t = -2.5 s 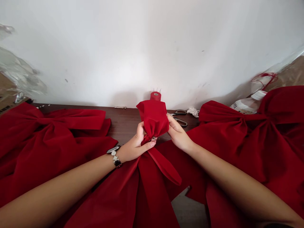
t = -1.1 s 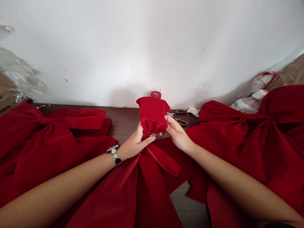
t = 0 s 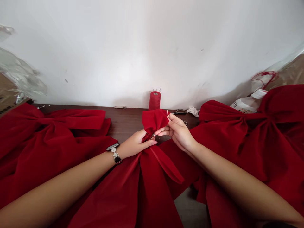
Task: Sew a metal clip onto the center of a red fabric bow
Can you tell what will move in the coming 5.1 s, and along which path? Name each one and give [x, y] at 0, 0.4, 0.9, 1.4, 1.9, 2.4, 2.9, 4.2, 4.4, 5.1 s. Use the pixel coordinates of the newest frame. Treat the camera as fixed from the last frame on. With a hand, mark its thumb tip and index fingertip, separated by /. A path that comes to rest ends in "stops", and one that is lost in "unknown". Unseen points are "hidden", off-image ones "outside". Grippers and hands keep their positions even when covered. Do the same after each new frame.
silver metal clip: [153, 136] [149, 131] [151, 134] [149, 132] [151, 133] [150, 132] [148, 129] [151, 134] stops
sewing needle with red thread: [167, 113] [163, 122] [162, 126] [168, 127] [156, 134] [156, 142] [162, 124] hidden hidden hidden
left hand: [158, 141]/[156, 138] [153, 133]/[152, 137] [155, 137]/[153, 141] [152, 134]/[153, 139] [154, 135]/[153, 136] [153, 134]/[155, 130] [151, 132]/[152, 132] [155, 137]/[154, 137] stops
right hand: [165, 118]/[164, 122] [163, 118]/[164, 122] [160, 127]/[158, 132] [172, 124]/[168, 127] [162, 132]/[158, 136] [165, 138]/[158, 142] [165, 124]/[162, 127] [164, 129]/[164, 135] stops

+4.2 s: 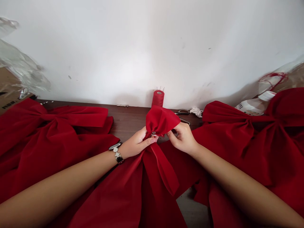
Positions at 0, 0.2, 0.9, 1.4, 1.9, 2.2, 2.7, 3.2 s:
red fabric bow: [150, 153] [150, 153] [150, 153] [150, 153] [149, 150] [150, 147] [152, 142] [152, 141]
silver metal clip: [153, 134] [154, 134] [154, 134] [154, 134] [153, 131] [155, 127] [156, 121] [154, 121]
left hand: [158, 137]/[157, 136] [158, 137]/[157, 137] [159, 137]/[158, 137] [159, 138]/[158, 139] [157, 133]/[157, 133] [158, 129]/[158, 132] [159, 123]/[159, 125] [157, 124]/[158, 124]
right hand: [167, 129]/[167, 134] [166, 129]/[166, 135] [166, 127]/[167, 135] [164, 130]/[165, 137] [162, 127]/[163, 130] [162, 125]/[163, 129] [162, 123]/[160, 121] [161, 126]/[160, 120]

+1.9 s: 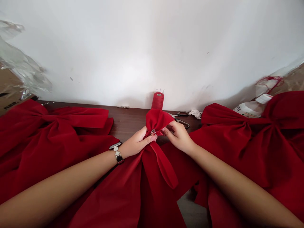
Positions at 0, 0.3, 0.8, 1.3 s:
red fabric bow: [149, 151] [150, 148] [152, 143] [152, 142]
silver metal clip: [153, 132] [155, 128] [155, 122] [154, 122]
left hand: [157, 134]/[157, 134] [158, 130]/[158, 133] [159, 125]/[159, 126] [157, 125]/[158, 125]
right hand: [161, 128]/[163, 131] [161, 126]/[162, 130] [162, 125]/[160, 122] [161, 127]/[160, 122]

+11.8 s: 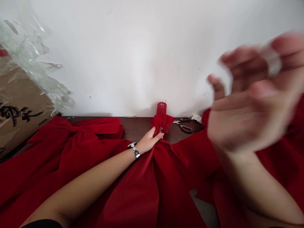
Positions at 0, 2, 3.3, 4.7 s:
left hand: [163, 133]/[164, 130] [160, 130]/[161, 133] [159, 129]/[163, 131] [158, 129]/[162, 130]
right hand: [241, 90]/[260, 58] [222, 101]/[225, 101] [172, 124]/[171, 124] [168, 124]/[168, 127]

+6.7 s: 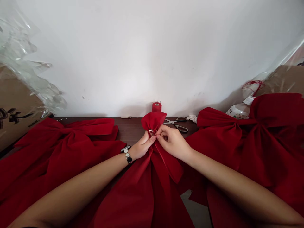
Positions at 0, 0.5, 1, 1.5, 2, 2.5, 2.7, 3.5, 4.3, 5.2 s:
silver metal clip: [152, 132] [151, 133] [151, 136] [151, 139] [152, 139] [151, 137] [152, 139] [155, 136] [156, 136] [155, 141]
sewing needle with red thread: [154, 133] [154, 134] [154, 137] [154, 141] [154, 142] [153, 142] [155, 140] [157, 138] [158, 139] hidden
left hand: [156, 135]/[159, 127] [154, 136]/[158, 127] [152, 137]/[159, 128] [153, 142]/[162, 135] [152, 143]/[164, 136] [149, 138]/[158, 130] [149, 137]/[159, 129] [154, 139]/[159, 129] [155, 139]/[159, 130] [155, 135]/[161, 143]
right hand: [158, 137]/[158, 138] [158, 138]/[158, 140] [156, 139]/[157, 141] [156, 142]/[157, 143] [155, 142]/[161, 143] [154, 144]/[156, 141] [157, 141]/[158, 141] [158, 140]/[160, 145] [158, 142]/[164, 146] [159, 135]/[163, 135]

